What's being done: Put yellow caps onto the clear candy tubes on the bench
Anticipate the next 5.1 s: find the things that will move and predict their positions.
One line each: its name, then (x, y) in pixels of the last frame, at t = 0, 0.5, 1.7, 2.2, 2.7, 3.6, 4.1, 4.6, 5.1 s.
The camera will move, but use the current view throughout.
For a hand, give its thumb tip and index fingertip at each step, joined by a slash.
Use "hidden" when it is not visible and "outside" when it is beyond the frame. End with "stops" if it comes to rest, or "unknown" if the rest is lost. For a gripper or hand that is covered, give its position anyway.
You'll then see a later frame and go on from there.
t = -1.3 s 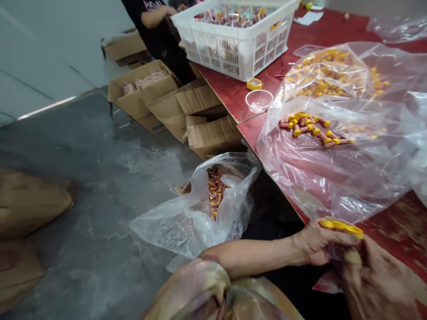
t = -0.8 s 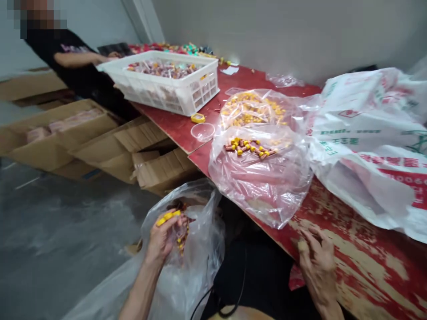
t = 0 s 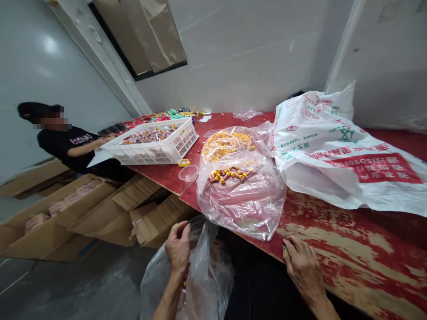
yellow cap with pink candy insert: hidden hidden (268, 211) (267, 208) (266, 206) (312, 244) (313, 244) (311, 229) (310, 217)
clear plastic tube: hidden hidden hidden hidden (314, 178) (332, 251) (324, 251) (321, 235) (319, 222)
left hand: (188, 224)/(188, 224) (229, 173)/(224, 175) (268, 206)/(268, 206) unknown

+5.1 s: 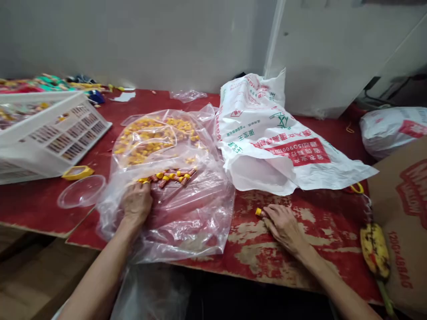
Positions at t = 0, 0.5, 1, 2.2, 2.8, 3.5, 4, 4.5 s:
yellow cap with pink candy insert: hidden (194, 221) (209, 235) (258, 239) (257, 219) stops
yellow cap with pink candy insert: hidden hidden hidden hidden hidden (186, 215) (214, 233) (244, 243)
clear plastic tube: hidden hidden hidden (265, 244) (265, 223) stops
clear plastic tube: hidden hidden hidden hidden hidden hidden (270, 177) (271, 241)
left hand: (156, 185)/(151, 189) (187, 217)/(184, 214) (199, 233)/(199, 228) (245, 249)/(250, 236) (189, 177)/(196, 177) (187, 211)/(183, 209) (207, 242)/(203, 233) (249, 257)/(240, 245)
right hand: (267, 215)/(264, 207) (249, 160)/(242, 158) (247, 159)/(243, 164) (261, 246)/(257, 240) (269, 198)/(265, 192) unknown

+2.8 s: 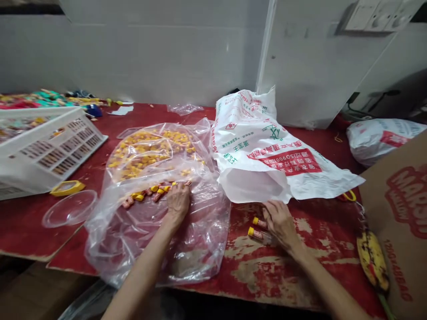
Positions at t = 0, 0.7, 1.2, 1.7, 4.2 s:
yellow cap with pink candy insert: hidden (180, 231) (209, 250) (242, 260) (250, 236)
clear plastic tube: hidden hidden (265, 187) (269, 256) (259, 241)
left hand: (185, 191)/(192, 190) (181, 227)/(177, 225) (202, 260)/(198, 250) (246, 275)/(237, 262) (177, 233)/(174, 225)

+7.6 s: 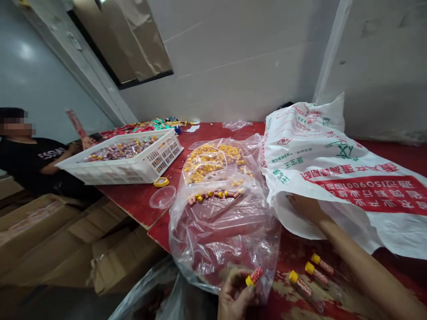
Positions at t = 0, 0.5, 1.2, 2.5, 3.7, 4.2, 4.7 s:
yellow cap with pink candy insert: (254, 277) outside outside (365, 317) hidden hidden outside
yellow cap with pink candy insert: hidden hidden hidden hidden hidden (369, 287) outside
left hand: (255, 285)/(251, 278) outside/(294, 311) outside (266, 277)/(273, 262) unknown
right hand: (296, 192)/(288, 195) outside/(315, 317) outside outside/(360, 303) unknown

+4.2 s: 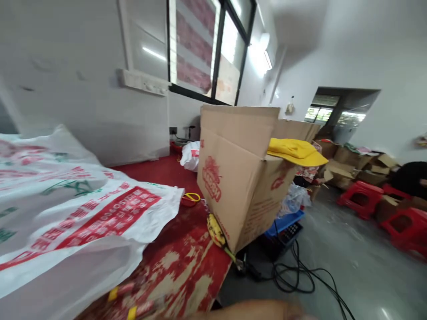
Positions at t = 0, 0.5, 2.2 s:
yellow cap with pink candy insert: (137, 311) outside hidden
left hand: (147, 297)/(133, 292) outside unknown

